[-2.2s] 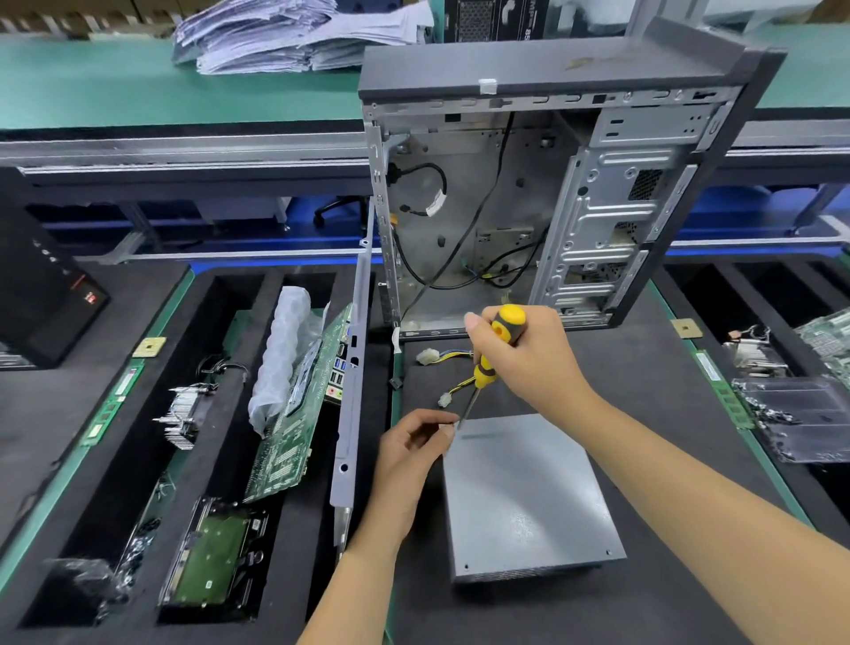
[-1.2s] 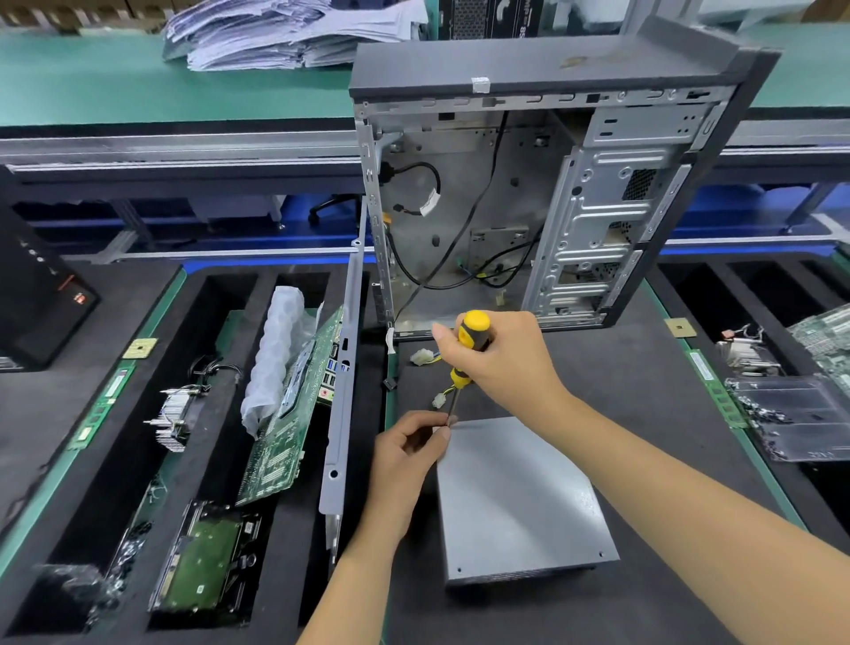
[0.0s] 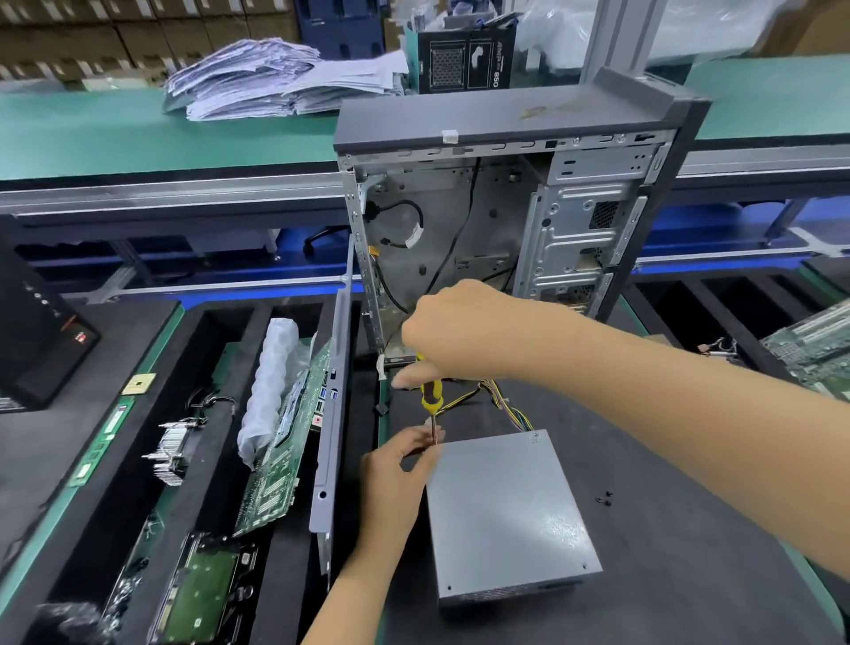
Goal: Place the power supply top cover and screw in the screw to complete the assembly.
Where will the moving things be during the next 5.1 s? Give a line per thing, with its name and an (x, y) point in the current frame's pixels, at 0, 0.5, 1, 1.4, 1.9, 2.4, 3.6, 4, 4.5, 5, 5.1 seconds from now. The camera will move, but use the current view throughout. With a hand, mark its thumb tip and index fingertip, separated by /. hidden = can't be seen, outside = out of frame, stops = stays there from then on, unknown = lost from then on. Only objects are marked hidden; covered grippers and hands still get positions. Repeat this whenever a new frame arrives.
left hand: (441, 443)/(446, 433) (442, 442)/(447, 436) (440, 443)/(453, 437) (436, 444)/(452, 429) (430, 421)/(438, 410) (441, 425)/(439, 417) (441, 418)/(447, 419) (438, 414)/(455, 412) (431, 423)/(450, 418) (433, 421)/(447, 417) (438, 420)/(447, 416)
right hand: (392, 369)/(443, 339) (384, 367)/(445, 339) (410, 370)/(417, 352) (404, 370)/(404, 352) (397, 382)/(441, 333) (378, 360)/(447, 340) (386, 383)/(412, 350) (413, 364)/(453, 350) (398, 359)/(424, 347) (409, 368)/(435, 346) (386, 371)/(447, 334)

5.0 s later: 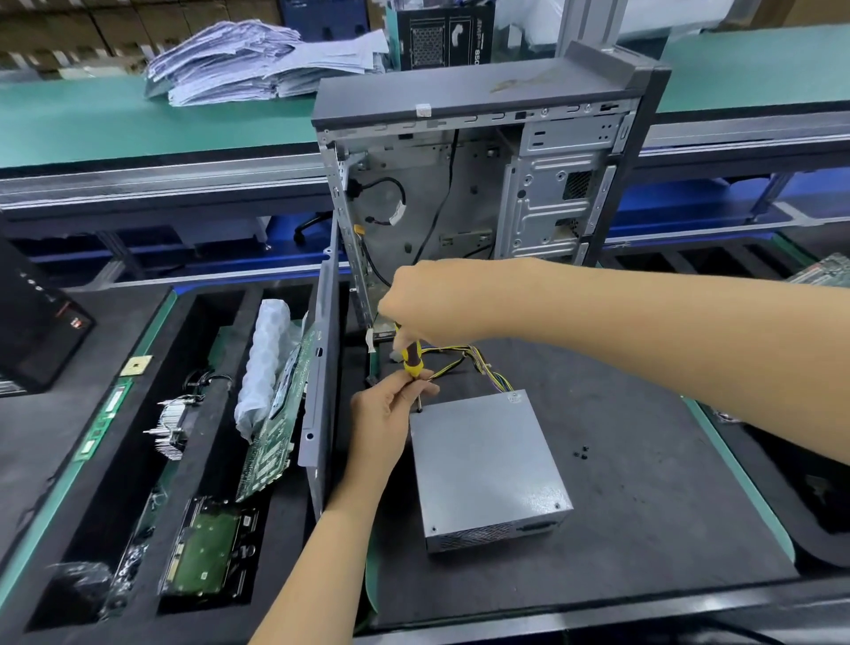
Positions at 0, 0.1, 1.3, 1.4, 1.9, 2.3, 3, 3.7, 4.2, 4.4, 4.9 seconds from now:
yellow and black screwdriver: (413, 356) (412, 357) (516, 330) (555, 360) (593, 427) (590, 420) (603, 444) (567, 378) (539, 390) (520, 401) (541, 369)
left hand: (417, 384)/(430, 380) (422, 383)/(430, 378) (423, 406)/(429, 404) (425, 407)/(434, 404) (524, 420)/(506, 388) (526, 419)/(508, 391) (523, 417)/(517, 396) (484, 386)/(494, 372) (505, 399)/(508, 401) (507, 419)/(509, 432) (473, 378)/(484, 386)
right hand: (390, 330)/(414, 308) (368, 332)/(424, 296) (531, 340)/(542, 338) (570, 379)/(572, 367) (580, 447)/(594, 447) (575, 432)/(592, 442) (580, 429)/(566, 455) (549, 380)/(554, 385) (515, 406)/(510, 403) (508, 423)/(512, 421) (520, 385)/(504, 361)

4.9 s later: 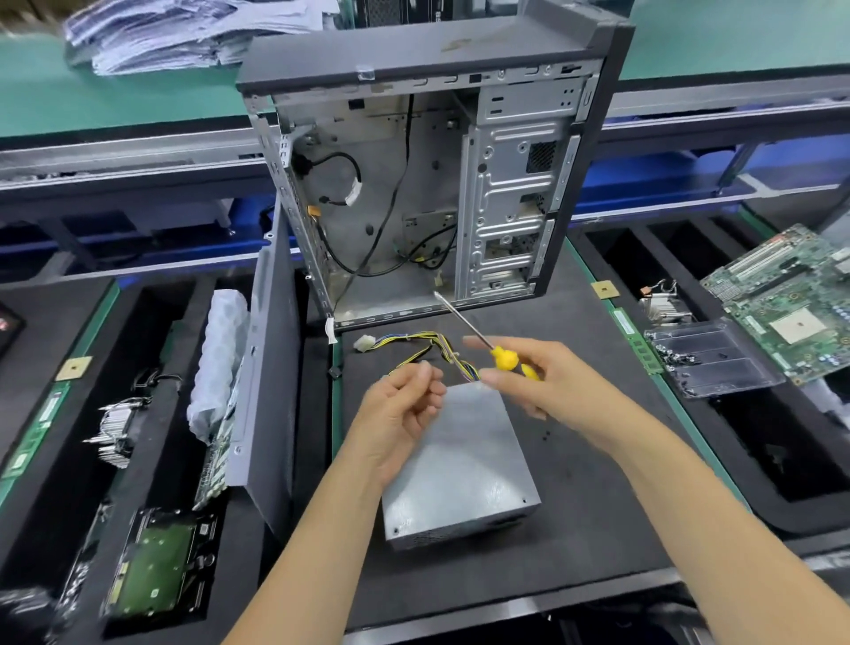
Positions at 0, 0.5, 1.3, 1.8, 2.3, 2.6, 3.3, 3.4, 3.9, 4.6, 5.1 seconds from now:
yellow and black screwdriver: (502, 356) (533, 342) (539, 337) (524, 311) (517, 304) (522, 299) (523, 304) (519, 306) (512, 310) (514, 314) (528, 317)
small black screw: hidden (445, 350) (455, 351) (456, 362) (453, 369) (468, 367) (477, 374) (482, 376) (462, 371) (464, 381) (488, 368)
left hand: (432, 369)/(444, 377) (440, 349)/(449, 358) (451, 356)/(456, 357) (455, 368)/(457, 371) (459, 375)/(459, 375) (479, 375)/(475, 377) (488, 374)/(475, 384) (493, 377)/(475, 386) (474, 378)/(464, 387) (481, 392)/(468, 391) (514, 422)/(474, 375)
right hand: (480, 374)/(464, 349) (531, 347)/(535, 339) (535, 344)/(538, 337) (546, 284)/(546, 283) (533, 263)/(534, 272) (526, 250)/(536, 264) (507, 257)/(555, 272) (493, 251)/(566, 268) (515, 289)/(520, 273) (522, 293)/(518, 275) (525, 300)/(528, 285)

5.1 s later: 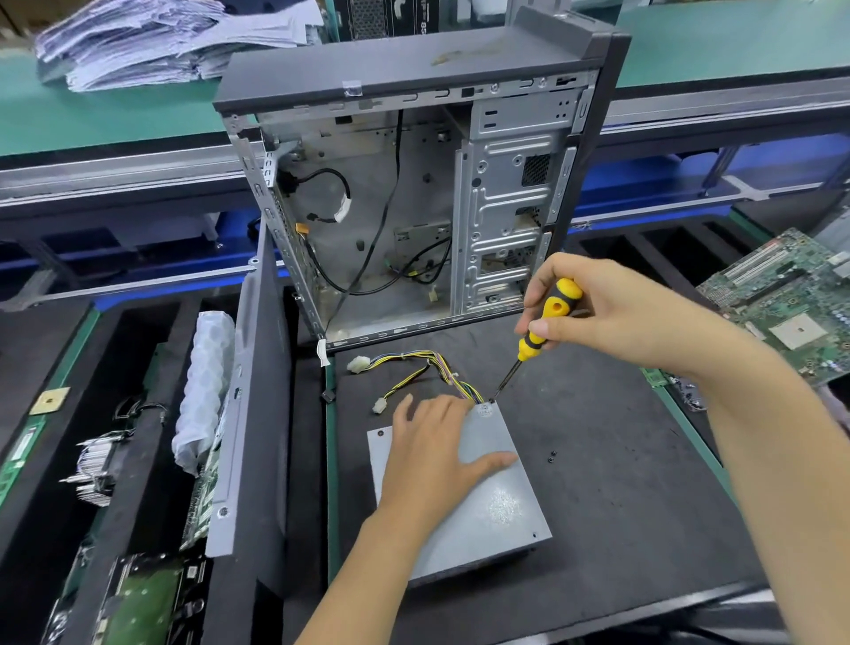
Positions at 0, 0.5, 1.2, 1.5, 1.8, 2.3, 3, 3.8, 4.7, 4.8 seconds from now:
yellow and black screwdriver: (533, 343) (522, 352) (529, 348) (527, 354) (524, 353) (521, 355) (505, 349) (506, 347) (495, 350) (495, 350)
left hand: (520, 450)/(476, 399) (538, 502)/(472, 390) (503, 555)/(472, 404) (503, 554)/(475, 404) (505, 553)/(476, 407) (505, 554)/(476, 406) (483, 414)/(483, 405) (486, 402)/(492, 404) (497, 400)/(494, 381) (495, 393)/(496, 388)
right hand: (529, 325)/(532, 309) (515, 340)/(517, 326) (523, 332)/(528, 317) (521, 337)/(527, 323) (518, 338)/(524, 323) (514, 339)/(520, 327) (489, 333)/(501, 324) (493, 347)/(492, 326) (464, 327)/(495, 304) (461, 326)/(492, 303)

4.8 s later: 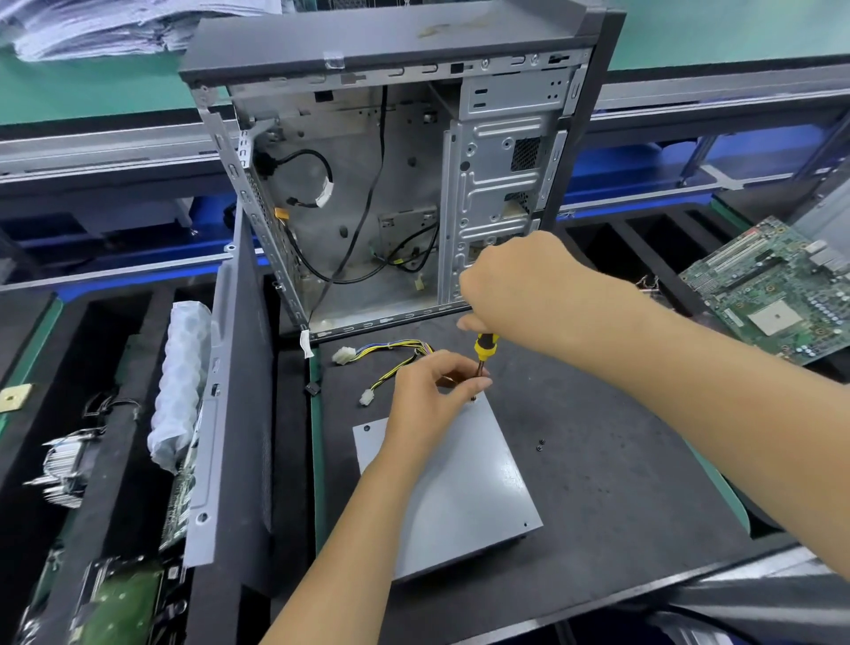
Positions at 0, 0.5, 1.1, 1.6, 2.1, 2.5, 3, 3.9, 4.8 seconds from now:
yellow and black screwdriver: (486, 340) (481, 334) (493, 339) (508, 338) (495, 349) (488, 347) (489, 343) (482, 339) (492, 338)
left hand: (485, 383)/(487, 378) (473, 378)/(481, 369) (470, 402)/(479, 399) (485, 409)/(480, 393) (487, 408)/(478, 398) (485, 406)/(478, 388) (481, 407)/(474, 397) (477, 405)/(477, 398) (470, 405)/(473, 398)
right hand: (451, 316)/(483, 292) (473, 305)/(485, 290) (466, 294)/(507, 293) (476, 314)/(535, 293) (482, 298)/(507, 302) (470, 304)/(485, 304) (474, 294)/(480, 298) (459, 298)/(475, 297) (494, 332)/(483, 308)

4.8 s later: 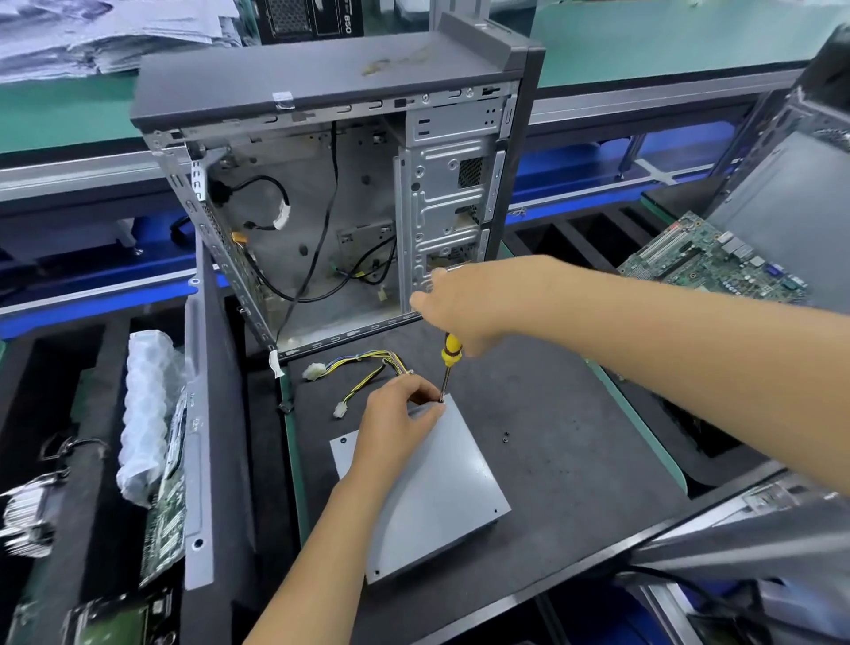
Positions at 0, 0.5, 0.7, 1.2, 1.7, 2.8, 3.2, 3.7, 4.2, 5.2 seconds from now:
yellow and black screwdriver: (453, 346) (434, 353) (435, 359) (450, 345) (448, 349) (449, 350) (445, 358) (448, 363) (451, 345) (508, 386)
left hand: (438, 408)/(440, 401) (441, 369)/(442, 367) (444, 377)/(437, 359) (453, 360)/(459, 360) (453, 363)/(448, 357) (465, 366)/(453, 332) (439, 343)/(451, 348) (453, 344)/(461, 366) (457, 376)/(444, 358) (442, 396)/(431, 405)
right hand: (454, 341)/(442, 319) (440, 333)/(413, 322) (436, 324)/(425, 333) (452, 336)/(434, 319) (440, 342)/(463, 340) (447, 327)/(462, 342) (452, 321)/(449, 326) unknown

